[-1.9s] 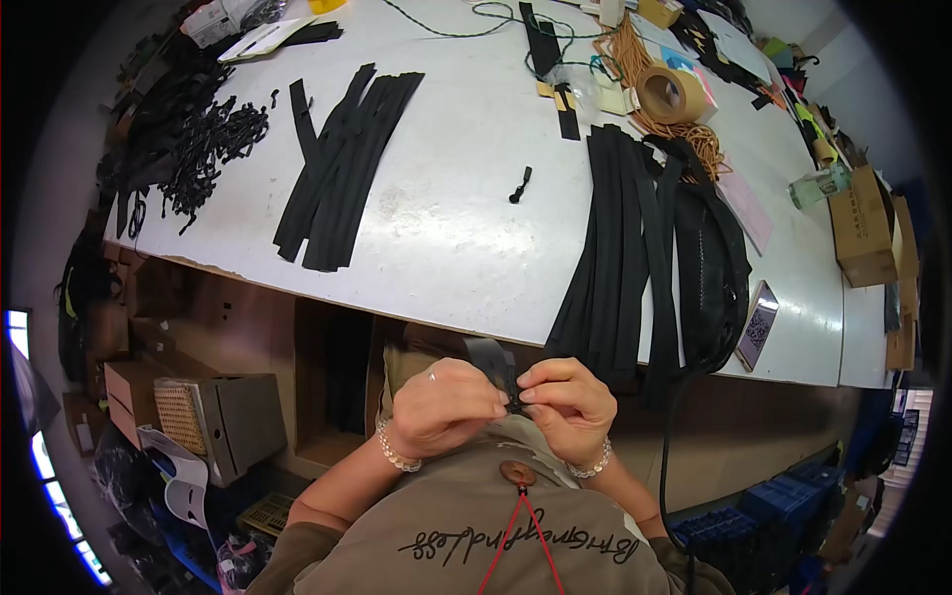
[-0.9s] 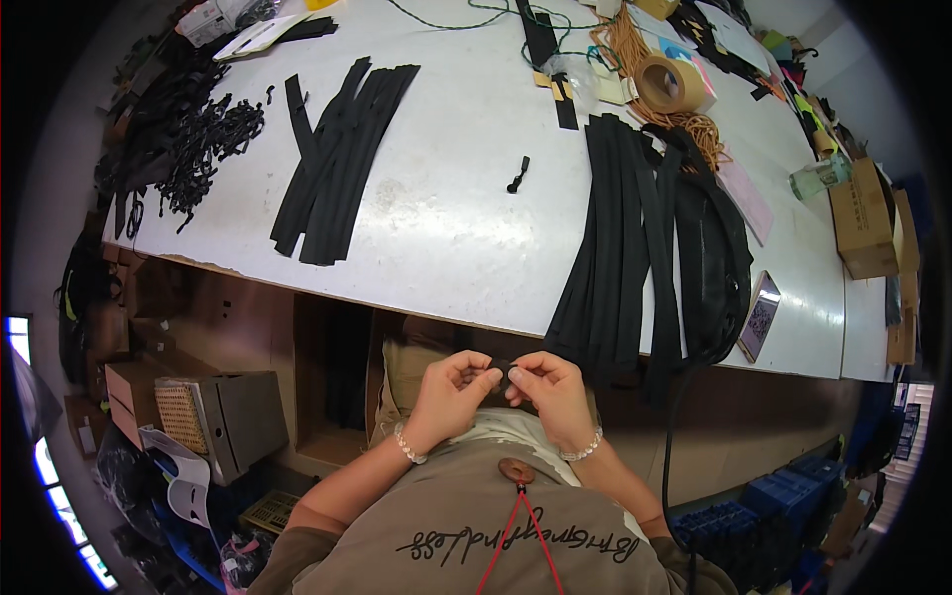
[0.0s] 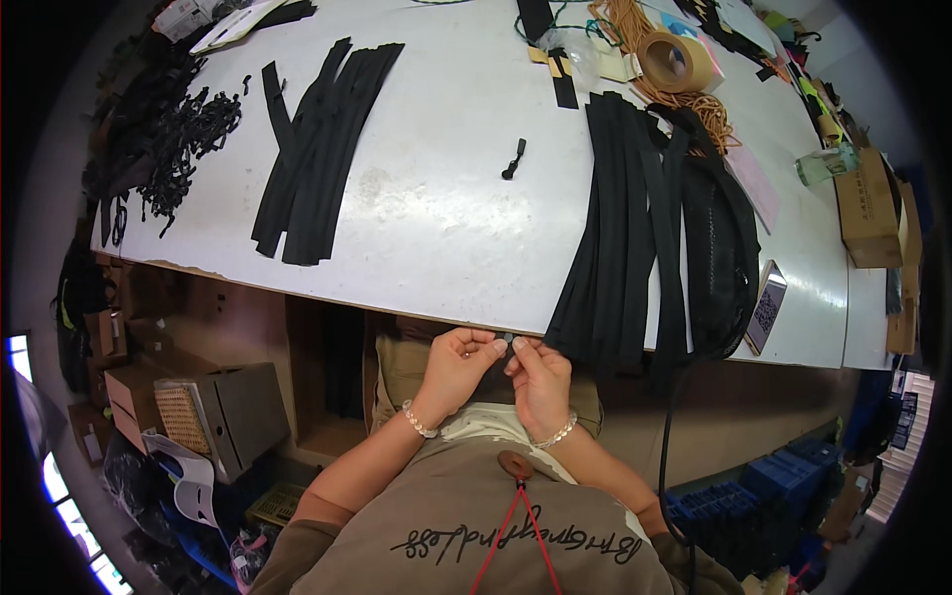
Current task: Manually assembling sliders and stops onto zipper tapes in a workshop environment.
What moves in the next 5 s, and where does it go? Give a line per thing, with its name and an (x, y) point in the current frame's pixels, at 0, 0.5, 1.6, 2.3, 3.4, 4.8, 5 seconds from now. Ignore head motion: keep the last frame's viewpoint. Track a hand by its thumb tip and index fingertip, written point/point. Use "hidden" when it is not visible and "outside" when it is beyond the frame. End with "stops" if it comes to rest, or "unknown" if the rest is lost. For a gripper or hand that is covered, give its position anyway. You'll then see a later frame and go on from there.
left hand: (499, 346)/(498, 343) (495, 346)/(492, 342) (505, 348)/(502, 347) (509, 346)/(509, 343) (503, 383)/(504, 375) (501, 346)/(503, 343) (501, 348)/(504, 345)
right hand: (518, 342)/(517, 344) (518, 342)/(515, 341) (525, 341)/(525, 343) (527, 341)/(526, 342) (531, 383)/(533, 375) (523, 349)/(521, 344) (523, 348)/(521, 348)

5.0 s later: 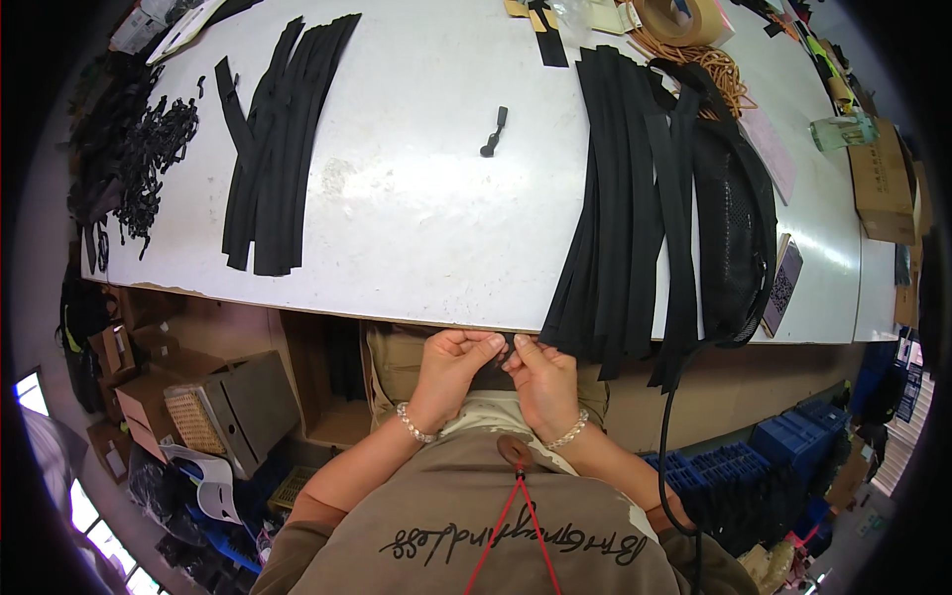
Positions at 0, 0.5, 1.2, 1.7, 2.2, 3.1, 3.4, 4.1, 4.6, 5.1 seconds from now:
left hand: (496, 341)/(499, 337) (497, 337)/(503, 335) (502, 338)/(504, 332) (499, 341)/(503, 340) (495, 372)/(491, 367) (502, 377)/(497, 371) (499, 352)/(497, 347) (493, 342)/(499, 340) stops
right hand: (520, 339)/(518, 340) (521, 333)/(519, 339) (523, 338)/(522, 340) (523, 337)/(523, 340) (522, 369)/(521, 360) (523, 374)/(524, 368) (523, 351)/(521, 350) (521, 339)/(519, 342) stops

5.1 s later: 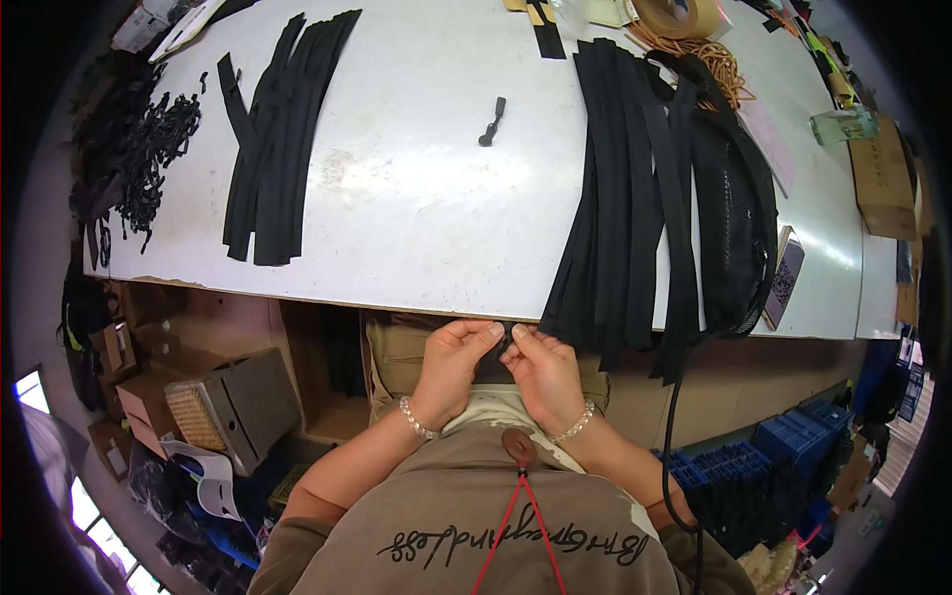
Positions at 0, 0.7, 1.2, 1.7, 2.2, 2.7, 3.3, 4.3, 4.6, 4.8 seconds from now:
left hand: (497, 330)/(501, 328) (490, 359)/(486, 351) (495, 374)/(492, 371) (493, 340)/(493, 337) (494, 329)/(496, 326) (494, 333)/(495, 328) (500, 354)/(499, 344) (497, 330)/(503, 330) (494, 346)/(494, 331) (494, 367)/(494, 341)
right hand: (520, 330)/(517, 331) (514, 358)/(516, 349) (521, 376)/(526, 368) (518, 339)/(515, 337) (518, 331)/(519, 331) (519, 333)/(517, 337) (518, 358)/(523, 351) (519, 330)/(520, 328) (519, 342)/(513, 342) (521, 358)/(518, 353)

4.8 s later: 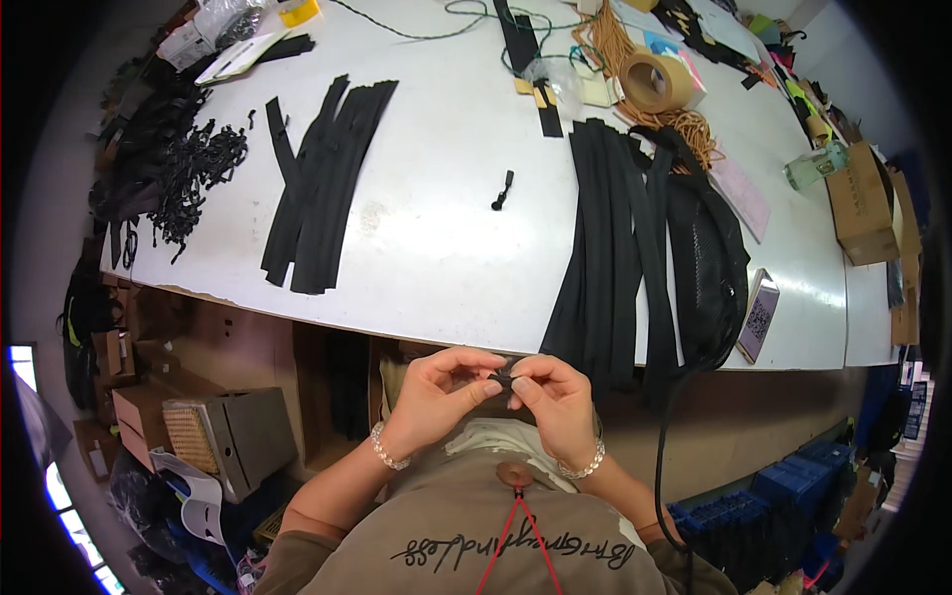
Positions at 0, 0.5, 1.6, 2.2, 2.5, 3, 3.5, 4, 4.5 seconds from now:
black zipper tape: (503, 385) (507, 374) (500, 395) (475, 433) (477, 438) (475, 449) (479, 426) (490, 417) (493, 425)
left hand: (497, 388)/(497, 366) (488, 394)/(497, 395) (494, 379)/(506, 363) (485, 412)/(473, 413) (490, 409)/(480, 417) (490, 405)/(483, 415) (483, 378)/(481, 393) (483, 371)/(483, 372) (488, 382)/(488, 374)
right hand: (519, 382)/(517, 378) (524, 393)/(529, 385) (519, 383)/(502, 372) (492, 418)/(491, 420) (487, 426)/(485, 426) (486, 438)/(486, 432) (486, 413)/(485, 413) (509, 405)/(506, 391) (501, 393)/(505, 387)

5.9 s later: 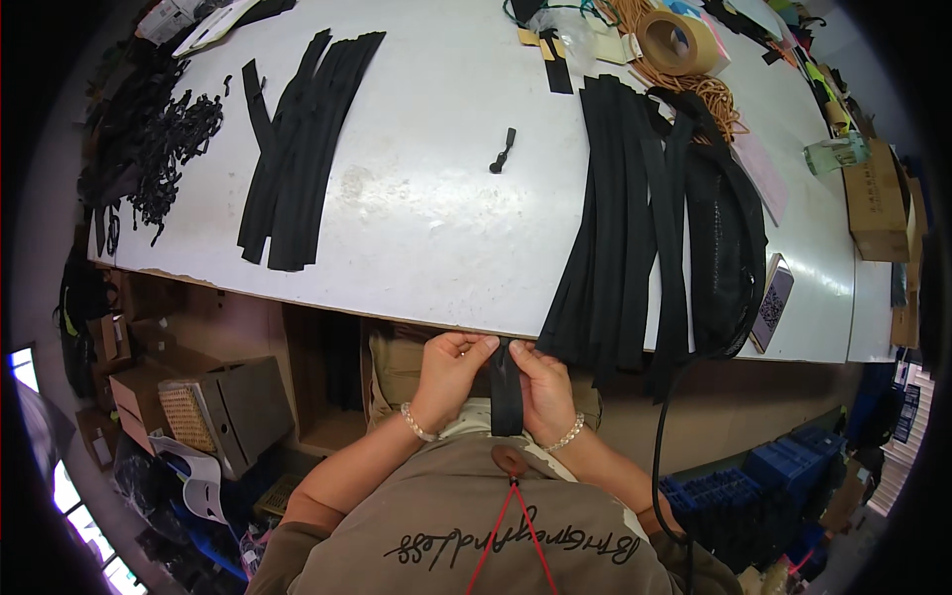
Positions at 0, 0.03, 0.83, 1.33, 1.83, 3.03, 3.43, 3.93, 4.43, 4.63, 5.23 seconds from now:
black zipper tape: (506, 391) (506, 391) (506, 392) (506, 394) (499, 398) (501, 432) (505, 436) (500, 415) (503, 412) (506, 405) (474, 437)
left hand: (496, 342)/(500, 342) (496, 342)/(500, 341) (496, 345)/(501, 342) (498, 345)/(503, 342) (495, 356)/(496, 351) (486, 397)/(488, 394) (498, 410)/(502, 394) (497, 378)/(497, 367) (491, 365)/(486, 369) (491, 348)/(488, 360) (468, 338)/(471, 356)
right hand: (515, 348)/(514, 341) (515, 347)/(514, 340) (516, 348)/(517, 344) (518, 345)/(516, 345) (521, 358)/(521, 353) (519, 397)/(522, 391) (520, 412)/(523, 405) (507, 381)/(490, 349) (499, 372)/(485, 368) (498, 367)/(483, 365) (484, 377)/(481, 369)

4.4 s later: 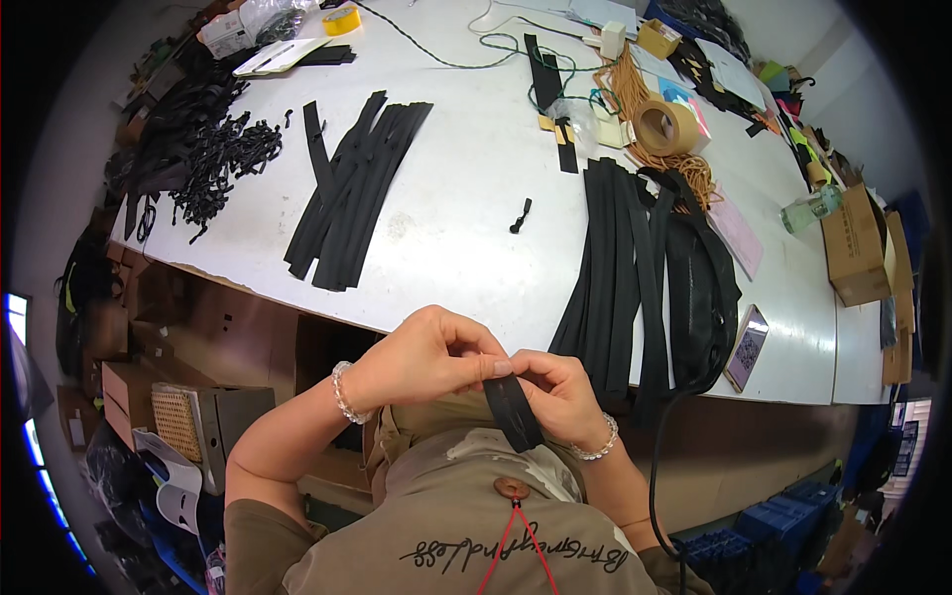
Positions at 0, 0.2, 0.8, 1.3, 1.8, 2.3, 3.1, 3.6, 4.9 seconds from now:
black zipper tape: (512, 412) (515, 406) (488, 426) (498, 397) (501, 394) (493, 400) (495, 419) stops
left hand: (507, 367)/(501, 374) (507, 355)/(502, 368) (491, 343)/(491, 359) (492, 361)/(489, 356) (480, 367)/(483, 361) (485, 374)/(489, 360) (500, 380)/(503, 380) (502, 376)/(507, 377) (506, 376)/(513, 380)
right hand: (510, 381)/(498, 378) (509, 375)/(497, 375) (499, 380)/(498, 372) (505, 386)/(506, 371) (513, 376)/(511, 365) (509, 380)/(511, 376) (518, 383)/(519, 382) stops

